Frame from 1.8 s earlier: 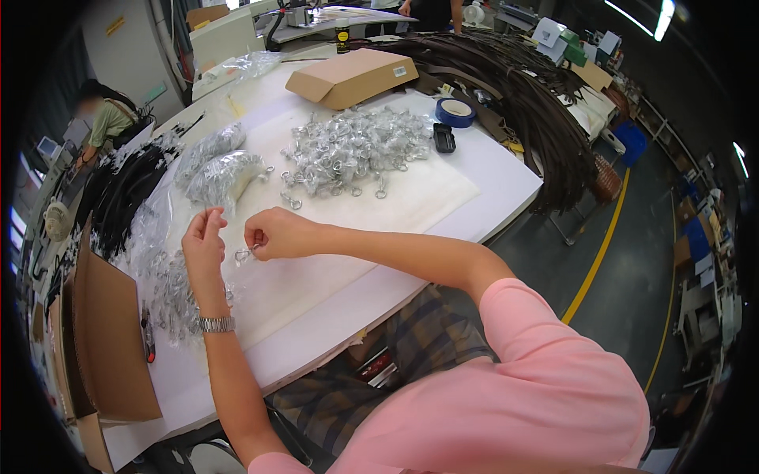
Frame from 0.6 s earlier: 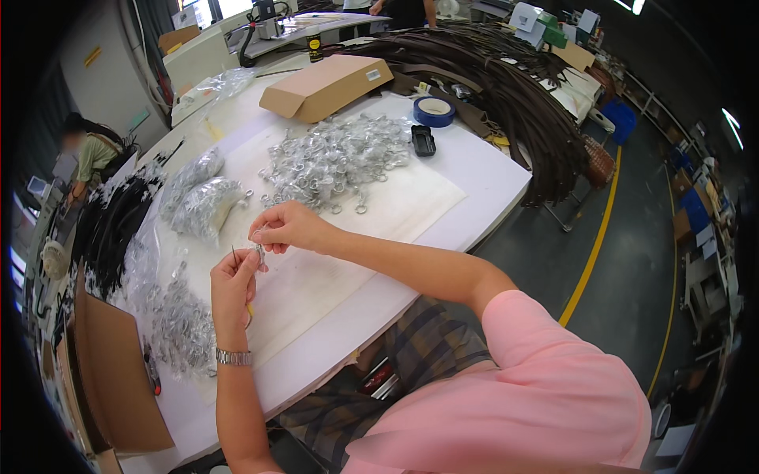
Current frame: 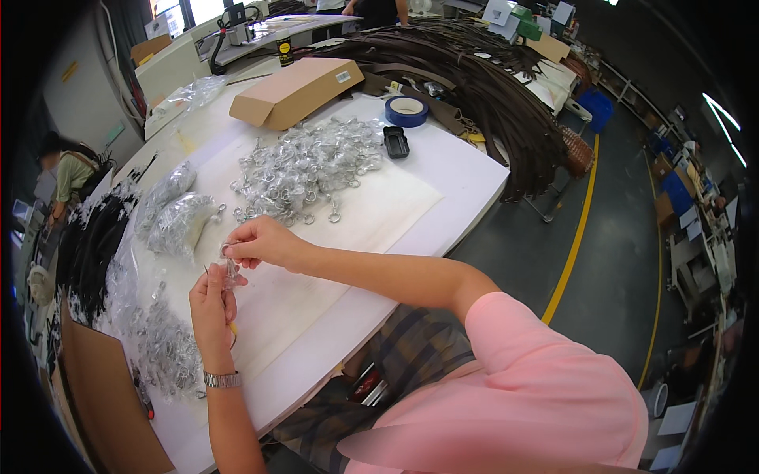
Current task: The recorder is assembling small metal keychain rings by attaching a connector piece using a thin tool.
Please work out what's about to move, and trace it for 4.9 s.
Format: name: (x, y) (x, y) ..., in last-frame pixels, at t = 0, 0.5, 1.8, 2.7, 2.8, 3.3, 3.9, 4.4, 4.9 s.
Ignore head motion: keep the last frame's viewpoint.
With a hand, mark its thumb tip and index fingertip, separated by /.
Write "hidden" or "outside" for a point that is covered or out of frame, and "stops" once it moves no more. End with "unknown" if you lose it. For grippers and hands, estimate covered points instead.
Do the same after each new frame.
metal swivel clasp with clear wrapper: (228, 263) (232, 265) (225, 265) (209, 270) (213, 265) (223, 258) (223, 255) (224, 253) (231, 267)
left hand: (221, 265)/(233, 270) (230, 267)/(239, 271) (229, 269)/(236, 266) (216, 267)/(222, 265) (218, 264)/(224, 263) (217, 264)/(220, 256) (218, 264)/(218, 254) (228, 264)/(220, 250) (217, 262)/(225, 267)
right hand: (228, 251)/(231, 257) (229, 253)/(232, 262) (224, 248)/(227, 260) (233, 235)/(228, 245) (237, 228)/(232, 240) (240, 230)/(233, 238) (242, 226)/(234, 237) (232, 248)/(224, 253) (228, 262)/(220, 252)

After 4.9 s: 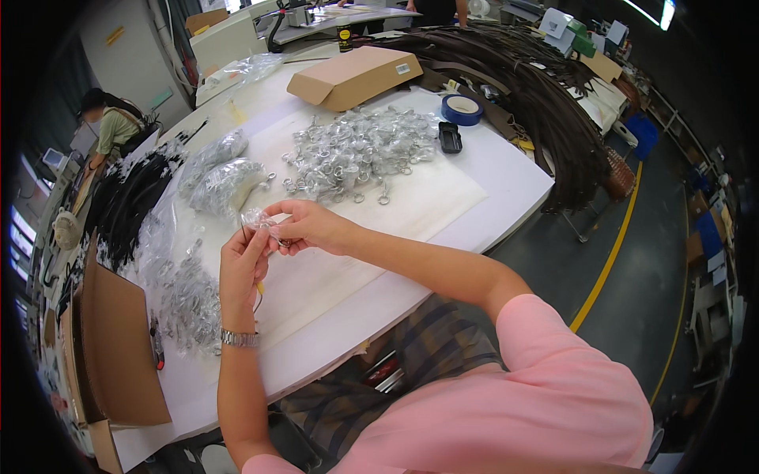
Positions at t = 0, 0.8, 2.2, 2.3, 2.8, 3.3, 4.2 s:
thin awl with yellow handle: (245, 236) (246, 242) (260, 241) (259, 235) (226, 233) (196, 226) (172, 234)
left hand: (260, 226)/(268, 233) (260, 232)/(263, 230) (262, 242)/(267, 225) (257, 241)/(262, 224) (238, 234)/(247, 229) (205, 223)/(213, 216) (180, 231)/(188, 224)
right hand: (271, 228)/(263, 219) (279, 242)/(282, 244) (274, 236)/(277, 250) (271, 236)/(274, 250) (308, 175)/(305, 154) (284, 265)/(268, 259) (254, 274)/(261, 268)

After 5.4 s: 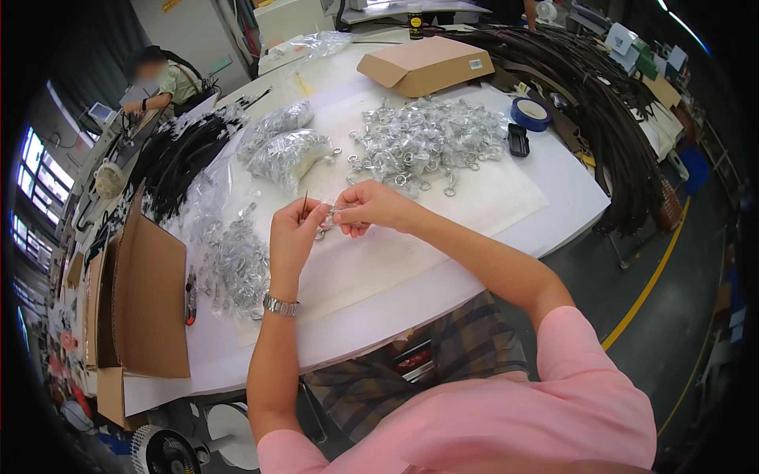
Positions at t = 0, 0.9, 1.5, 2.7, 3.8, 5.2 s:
metal swivel clasp with clear wrapper: (331, 214) (340, 197) (338, 201) (335, 198) (324, 196) (335, 211)
left hand: (328, 202)/(331, 210) (329, 195)/(330, 202) (336, 200)/(339, 201) (332, 201)/(338, 204) (319, 197)/(324, 193) (324, 196)/(330, 205)
right hand: (335, 217)/(343, 223) (339, 206)/(347, 212) (336, 183)/(329, 190) (344, 176)/(334, 184) (351, 171)/(341, 178) (335, 195)/(328, 190)

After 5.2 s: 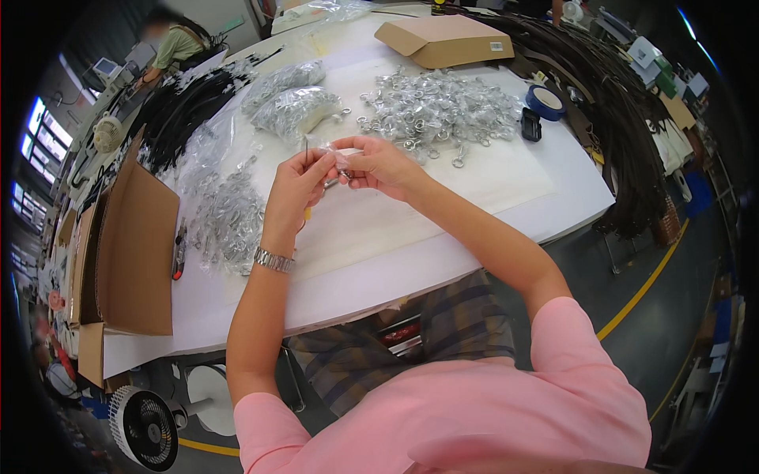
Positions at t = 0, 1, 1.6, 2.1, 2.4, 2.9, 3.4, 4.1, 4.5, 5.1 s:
thin awl with yellow handle: (306, 158) (293, 163) (339, 148) (236, 138) (246, 133) (298, 147) (290, 153) (300, 155) (304, 155) (328, 165)
metal swivel clasp with clear wrapper: hidden hidden hidden hidden hidden (326, 155) (330, 163) (336, 171) (339, 164) (351, 165)
left hand: (330, 153)/(335, 163) (305, 156)/(312, 151) (338, 159)/(345, 147) (246, 138)/(258, 132) (254, 134)/(266, 129) (303, 146)/(310, 156) (313, 150)/(316, 155) (325, 153)/(327, 168) (335, 160)/(332, 162) (350, 166)/(354, 169)
right hand: (341, 153)/(334, 149) (345, 164)/(338, 171) (345, 154)/(340, 164) (327, 153)/(325, 149) (274, 206)/(278, 199) (336, 159)/(335, 151) (344, 166)/(342, 166) (343, 172)/(347, 185) (348, 157)/(349, 166) (355, 134)/(359, 144)

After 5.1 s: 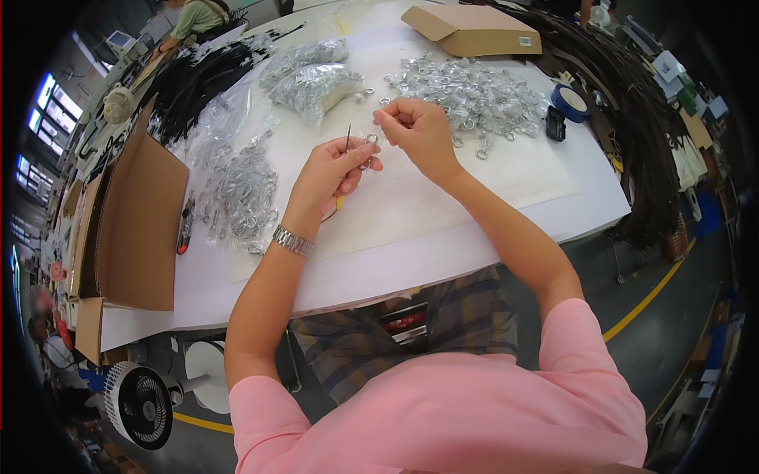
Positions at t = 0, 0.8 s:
thin awl with yellow handle: (347, 143) (333, 138)
metal swivel clasp with clear wrapper: (371, 146) (359, 134)
left hand: (371, 146)/(374, 150) (360, 142)/(359, 136)
right hand: (378, 114)/(382, 124) (378, 118)/(366, 125)

